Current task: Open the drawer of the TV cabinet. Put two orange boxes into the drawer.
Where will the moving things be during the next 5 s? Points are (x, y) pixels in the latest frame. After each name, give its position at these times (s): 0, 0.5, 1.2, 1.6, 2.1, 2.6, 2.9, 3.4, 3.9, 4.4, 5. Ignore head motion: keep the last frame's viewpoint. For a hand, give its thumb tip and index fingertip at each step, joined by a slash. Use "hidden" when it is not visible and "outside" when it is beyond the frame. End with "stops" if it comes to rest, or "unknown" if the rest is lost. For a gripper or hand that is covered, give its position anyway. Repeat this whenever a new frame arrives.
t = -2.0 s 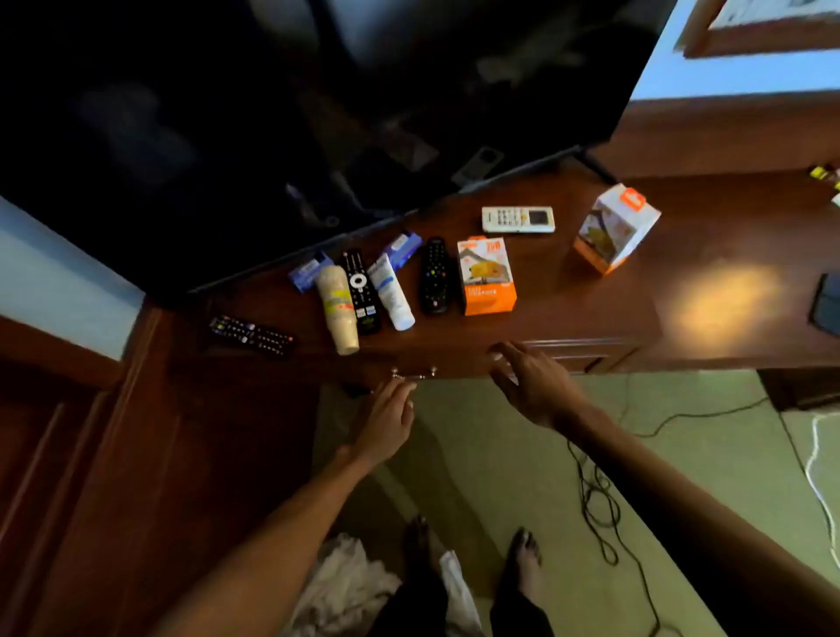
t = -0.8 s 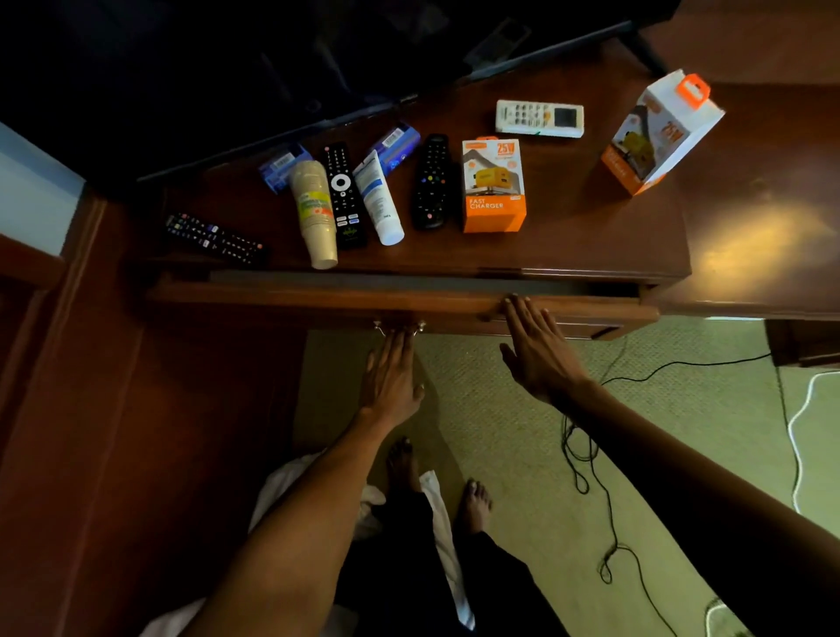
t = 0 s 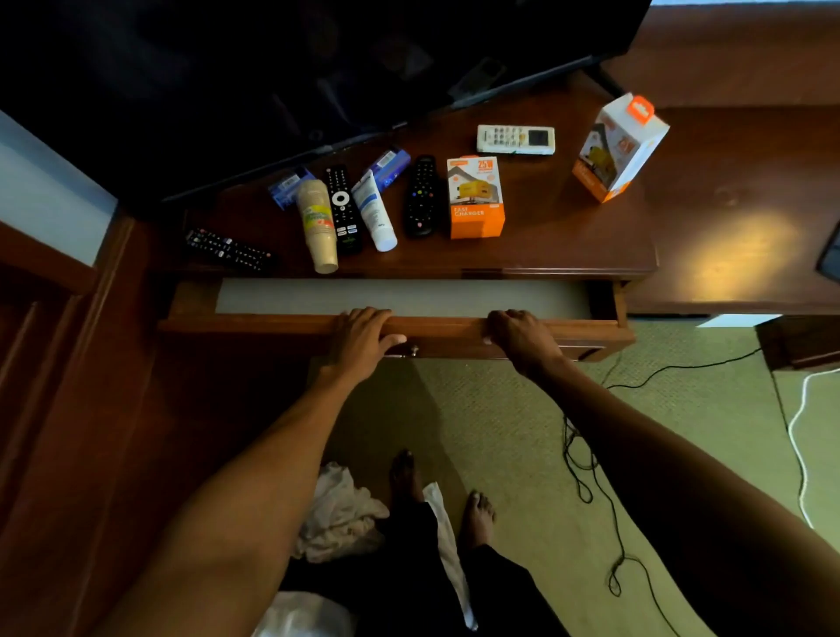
wooden drawer: (400, 313) (398, 342) (403, 351) stops
orange and white charger box: (475, 197) (475, 197) (475, 197) (475, 197) (483, 195) (508, 192) (486, 276) (476, 335) (490, 329) (517, 361) (534, 362)
orange and white charger box: (619, 147) (619, 147) (619, 147) (619, 147) (620, 142) (638, 161) (600, 260) (552, 334) (538, 332) (566, 363) (587, 362)
left hand: (403, 334)/(389, 311) (403, 400)/(389, 376) (409, 397)/(395, 374) (475, 200)/(452, 192) (503, 177)/(452, 149) (525, 187)/(501, 143) (512, 270)/(473, 230) (498, 328)/(463, 297) (514, 317)/(474, 295) (531, 357)/(504, 323) (535, 363)/(509, 321)
right hand: (491, 336)/(493, 334) (500, 399)/(498, 387) (508, 399)/(506, 371) (590, 204)/(612, 203) (619, 147)/(646, 138) (653, 156)/(677, 143) (621, 248)/(649, 229) (564, 308)/(575, 308) (555, 312)/(564, 310) (570, 375)/(567, 324) (586, 356)/(582, 323)

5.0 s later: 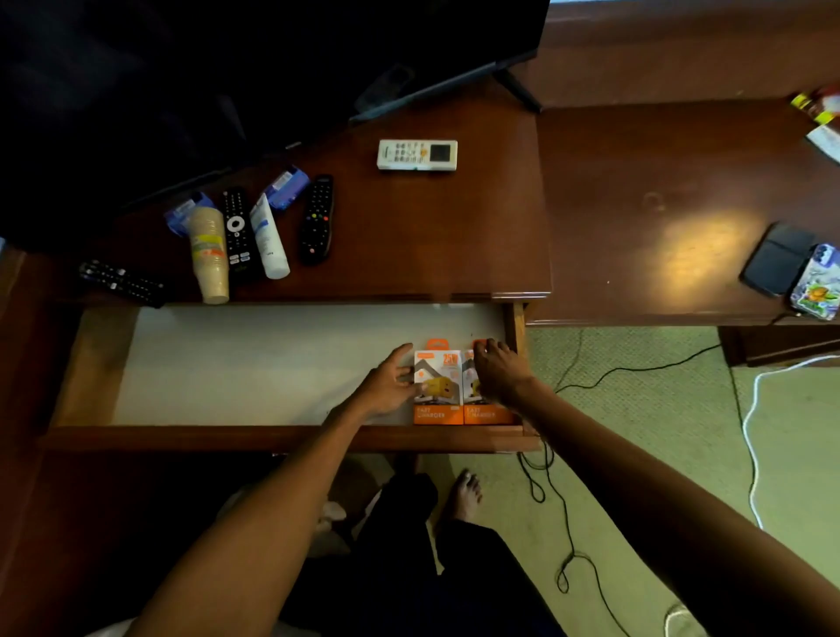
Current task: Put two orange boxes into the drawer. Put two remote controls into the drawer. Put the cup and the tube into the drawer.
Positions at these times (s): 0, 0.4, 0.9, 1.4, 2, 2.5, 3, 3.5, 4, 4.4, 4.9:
rounded black remote with coloured buttons: (316, 218) (316, 218) (321, 189) (343, 189) (298, 158) (264, 303) (317, 365) (337, 377) (369, 378) (353, 375) (353, 375)
white remote control: (417, 155) (417, 155) (415, 152) (418, 166) (420, 163) (384, 316) (377, 373) (385, 385) (398, 386) stops
left hand: (426, 392)/(409, 346) (369, 288)/(372, 291) (342, 212)/(317, 189) (345, 208)/(328, 187) (304, 193)/(287, 150) (243, 289)/(219, 262) (320, 359)/(324, 323) (340, 358)/(341, 332) (370, 360)/(371, 330) (320, 352)/(324, 342) (181, 246)/(169, 245)
right hand: (480, 383)/(481, 348) (430, 285)/(435, 278) (420, 156)/(463, 128) (435, 169)/(454, 148) (440, 131)/(449, 121) (390, 292)/(392, 277) (370, 353)/(375, 340) (379, 360)/(378, 347) (392, 354)/(399, 343) (363, 354)/(371, 347) (244, 244)/(275, 225)

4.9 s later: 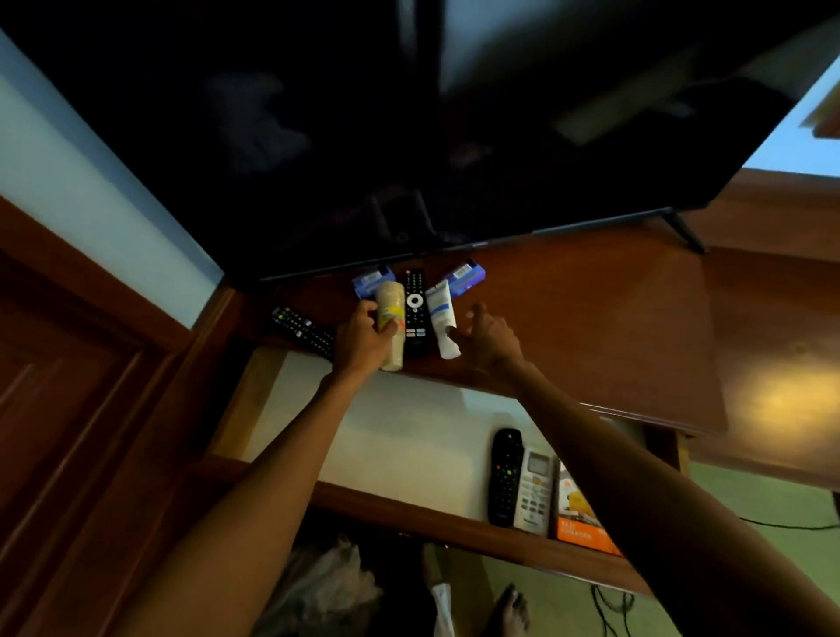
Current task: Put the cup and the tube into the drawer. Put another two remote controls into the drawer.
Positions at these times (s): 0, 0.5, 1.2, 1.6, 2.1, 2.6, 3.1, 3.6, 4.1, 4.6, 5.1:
stack of beige paper cups: (391, 324) (388, 324) (438, 445) (436, 447) (442, 452) (447, 460) stops
white and blue tube: (442, 319) (443, 321) (498, 445) (485, 465) (467, 462) (474, 473) stops
black rectangular remote: (304, 331) (304, 331) (304, 331) (304, 331) (304, 331) (304, 331) (304, 331) (308, 332) (327, 355) (363, 429) (372, 430)
black remote with white ring: (415, 310) (415, 310) (415, 310) (415, 310) (415, 310) (415, 310) (415, 310) (412, 305) (435, 337) (412, 431) (408, 431)
left hand: (396, 320)/(379, 315) (396, 317)/(377, 309) (449, 451)/(438, 388) (448, 453)/(441, 402) (453, 456)/(436, 408) (457, 462)/(436, 412) (342, 352)/(335, 356) (318, 320)/(264, 314) (339, 358)/(304, 314) (369, 434)/(349, 382) (375, 430)/(365, 385)
right hand: (448, 329)/(470, 314) (442, 328)/(455, 323) (500, 463)/(514, 429) (479, 480)/(497, 450) (464, 481)/(476, 464) (469, 488)/(483, 482) (427, 354)/(446, 349) (389, 317)/(420, 297) (415, 355)/(436, 336) (402, 454)/(412, 406) (402, 445)/(415, 412)

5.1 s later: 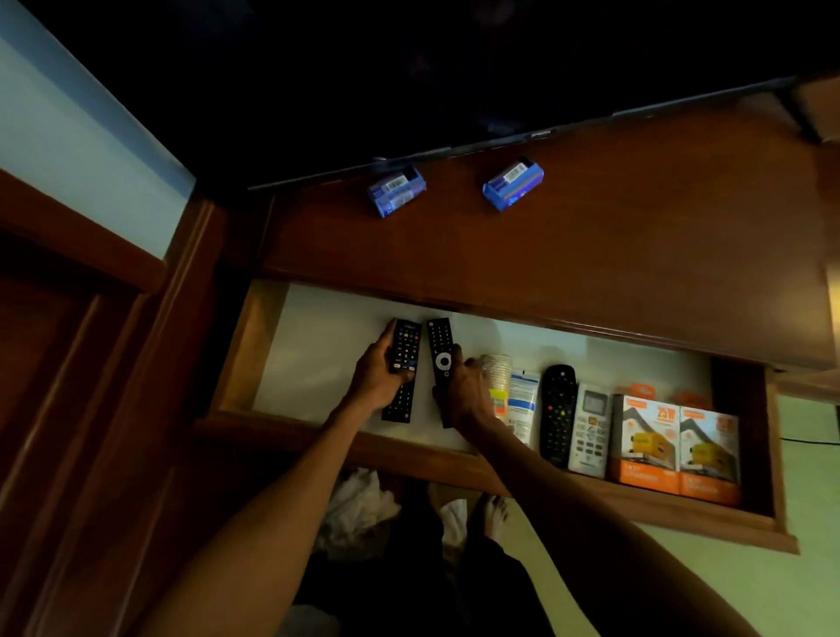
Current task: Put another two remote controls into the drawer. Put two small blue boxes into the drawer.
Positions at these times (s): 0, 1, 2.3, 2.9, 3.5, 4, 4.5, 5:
black rectangular remote: (402, 370) (416, 386) (441, 395) stops
black remote with white ring: (444, 370) (443, 390) (469, 395) stops
small blue box: (396, 190) (396, 190) (396, 190) (395, 219) (309, 340) (348, 366) (379, 379) (378, 409)
small blue box: (512, 183) (512, 183) (512, 179) (483, 222) (368, 345) (377, 374) (407, 385) (406, 415)
left hand: (409, 374)/(392, 321) (412, 384)/(418, 331) (404, 219)/(381, 189) (409, 233)/(380, 210) (319, 358)/(297, 338) (354, 380)/(335, 363) (368, 383)/(370, 363) (361, 406)/(364, 396)
right hand: (442, 389)/(455, 351) (455, 380)/(448, 334) (505, 211)/(537, 156) (480, 251)/(490, 197) (368, 377)/(374, 329) (383, 407)/(381, 353) (409, 399)/(409, 343) (412, 419)/(411, 370)

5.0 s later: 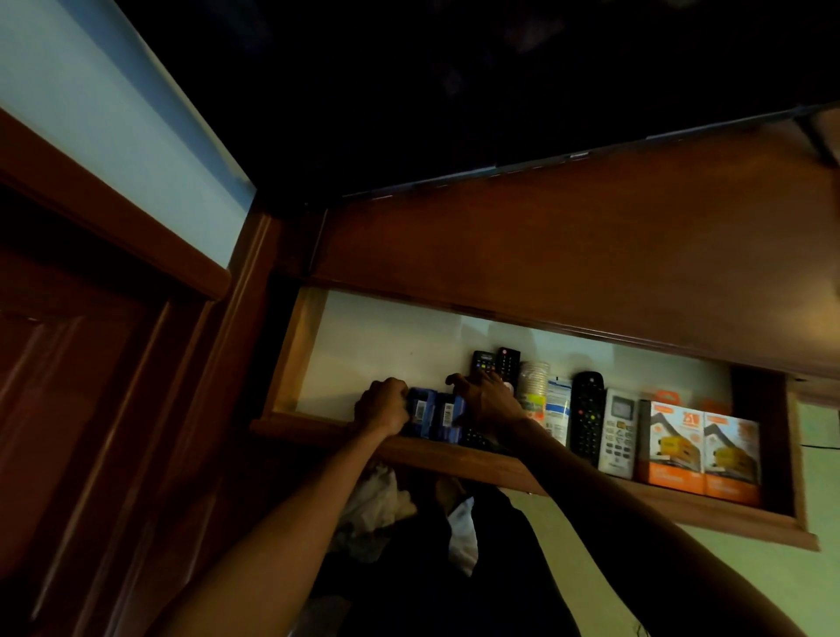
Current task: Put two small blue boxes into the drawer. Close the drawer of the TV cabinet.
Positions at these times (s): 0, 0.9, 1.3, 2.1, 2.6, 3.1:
wooden drawer: (525, 407) (525, 407) (525, 407) (532, 359) (531, 344) (532, 336)
small blue box: (419, 412) (455, 437) (455, 437) hidden hidden hidden
small blue box: (448, 418) (476, 430) hidden hidden hidden hidden
left hand: (403, 409)/(405, 399) (512, 502)/(517, 434) (521, 500)/(519, 424) (530, 382)/(517, 296) (526, 339)/(524, 281) (523, 331)/(524, 283)
right hand: (453, 422)/(451, 376) (661, 533)/(673, 463) (666, 540)/(672, 462) (660, 415)/(702, 334) (664, 366)/(694, 307) (668, 355)/(690, 308)

